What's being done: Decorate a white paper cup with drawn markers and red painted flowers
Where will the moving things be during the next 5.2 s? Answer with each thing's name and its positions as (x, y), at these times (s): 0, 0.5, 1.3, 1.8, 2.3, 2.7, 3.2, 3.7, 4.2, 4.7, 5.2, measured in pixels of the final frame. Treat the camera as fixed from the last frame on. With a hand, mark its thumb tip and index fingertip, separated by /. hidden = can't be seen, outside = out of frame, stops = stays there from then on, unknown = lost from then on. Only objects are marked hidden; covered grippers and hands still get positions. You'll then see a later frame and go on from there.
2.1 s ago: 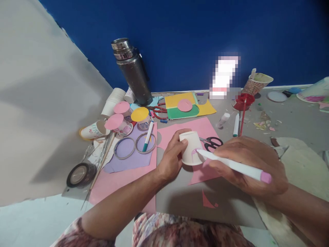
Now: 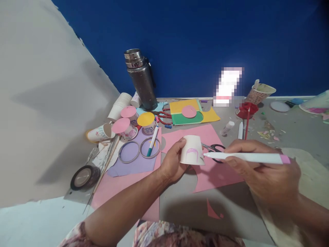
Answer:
white paper cup with pink drawing: (192, 150) (193, 152) (192, 152) (192, 152) (193, 153) (195, 156) (195, 156) stops
white marker with pink end: (247, 158) (241, 163) (240, 168) (239, 164) (241, 165) (239, 171) (238, 170) (237, 173) (239, 170) (243, 167) (245, 167)
left hand: (187, 138)/(195, 138) (189, 139)/(198, 139) (189, 139)/(197, 139) (189, 140)/(196, 138) (191, 142)/(195, 139) (196, 141)/(198, 142) (195, 142)/(198, 142) (194, 143)/(196, 141) stops
right hand: (224, 153)/(224, 156) (220, 158)/(221, 160) (218, 164)/(220, 168) (218, 161)/(220, 167) (221, 161)/(220, 163) (219, 167)/(217, 168) (216, 166)/(215, 167) (215, 167)/(215, 169) (218, 165)/(217, 166) (218, 161)/(218, 164) (218, 161)/(220, 166)

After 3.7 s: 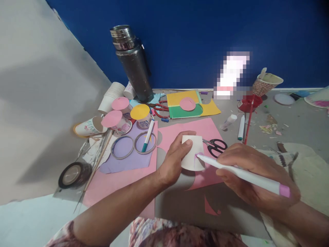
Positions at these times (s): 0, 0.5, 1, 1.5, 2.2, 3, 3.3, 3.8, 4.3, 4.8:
white marker with pink end: (242, 174) (244, 171) (250, 169) (252, 168) (258, 165) (257, 166) (261, 163) (256, 160) (249, 164) (240, 171)
left hand: (193, 139)/(195, 136) (193, 139)/(195, 135) (194, 141)/(195, 135) (193, 141)/(196, 136) (194, 142)/(198, 136) (195, 141)/(201, 138) (194, 141)/(201, 138) (184, 132)/(197, 137) (187, 133)/(194, 134) (191, 135)/(195, 136)
right hand: (217, 168)/(215, 168) (220, 165)/(218, 166) (220, 161)/(220, 164) (221, 161)/(222, 165) (225, 156)/(227, 162) (225, 159)/(227, 166) (231, 156)/(232, 162) (230, 153)/(230, 156) (227, 159)/(225, 162) (217, 166)/(215, 170)

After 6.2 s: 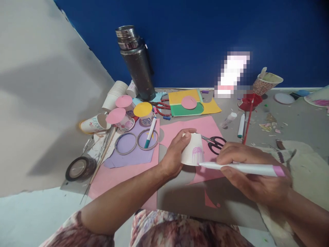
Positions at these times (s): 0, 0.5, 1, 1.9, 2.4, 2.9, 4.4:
white paper cup with pink drawing: (193, 150) (193, 150) (192, 150) (193, 151) (193, 151) (192, 147) (197, 132)
white marker with pink end: (242, 168) (238, 169) (242, 165) (248, 160) (246, 168) (245, 137) (259, 138)
left hand: (192, 132)/(196, 132) (194, 133)/(196, 133) (192, 132)/(196, 133) (194, 133)/(197, 134) (195, 133)/(197, 136) (189, 127)/(198, 133) (190, 144)/(192, 117)
right hand: (218, 163)/(218, 169) (216, 163)/(217, 168) (219, 160)/(220, 166) (225, 156)/(224, 163) (223, 165)/(221, 172) (230, 134)/(223, 127) (248, 142)/(235, 132)

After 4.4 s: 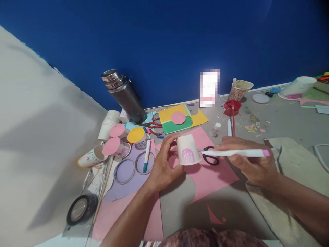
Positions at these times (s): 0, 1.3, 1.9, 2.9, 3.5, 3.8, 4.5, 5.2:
white paper cup with pink drawing: (188, 150) (197, 159) (195, 162) (197, 164) stops
white marker with pink end: (235, 153) (214, 149) (231, 159) (230, 157) (231, 159) (234, 160) (236, 156) (242, 155)
left hand: (185, 162)/(181, 136) (193, 179)/(191, 146) (190, 180)/(194, 149) (190, 180)/(197, 150) (191, 181)/(197, 151) (191, 180)/(197, 151) (195, 183)/(198, 151) (194, 187)/(197, 150)
right hand: (228, 157)/(215, 150) (202, 180)/(199, 144) (220, 162)/(209, 154) (216, 156)/(209, 155) (218, 157)/(211, 157) (220, 158)/(212, 159) (223, 154)/(216, 154) (225, 152)/(219, 153)

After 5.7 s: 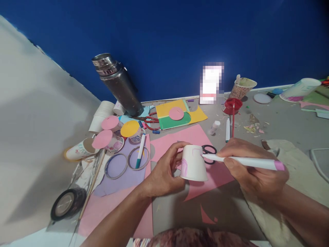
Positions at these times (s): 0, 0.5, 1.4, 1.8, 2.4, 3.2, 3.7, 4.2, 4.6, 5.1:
white paper cup with pink drawing: (193, 163) (196, 165) (196, 165) (196, 165) (197, 168) (197, 168) (198, 169) (197, 168) (196, 164) (188, 152)
white marker with pink end: (243, 161) (239, 167) (246, 159) (247, 162) (240, 163) (250, 158) (246, 161) (250, 163) (219, 149) (219, 152)
left hand: (188, 185)/(192, 149) (192, 183)/(196, 150) (189, 185)/(194, 150) (188, 185)/(195, 151) (189, 184)/(199, 151) (193, 187)/(198, 152) (193, 188)/(200, 153) (190, 187)/(199, 152) (193, 180)/(194, 147) (199, 173)/(180, 139)
right hand: (223, 157)/(217, 160) (222, 163)/(214, 165) (224, 156)/(220, 158) (225, 158)/(220, 158) (221, 159)/(215, 161) (228, 154)/(221, 157) (225, 157)/(219, 160) (227, 158)/(221, 160) (201, 168)/(203, 143) (203, 159)/(203, 150)

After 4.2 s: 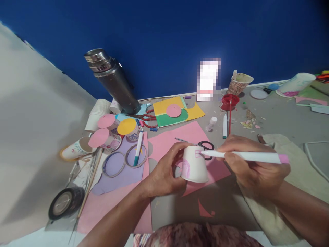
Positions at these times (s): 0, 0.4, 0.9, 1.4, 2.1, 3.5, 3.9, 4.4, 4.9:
white paper cup with pink drawing: (194, 164) (193, 159) (185, 149) (211, 153) (191, 154) stops
white marker with pink end: (245, 156) (215, 144) (215, 147) (229, 134) hidden (233, 168) stops
left hand: (187, 182)/(196, 148) (191, 176)/(191, 143) (196, 169)/(177, 136) (183, 170)/(183, 140) (184, 172)/(184, 140) (184, 171)/(184, 141) (185, 171)/(185, 141) stops
right hand: (223, 153)/(217, 154) (198, 163)/(200, 139) (200, 155)/(200, 146) (215, 137)/(215, 134) unknown

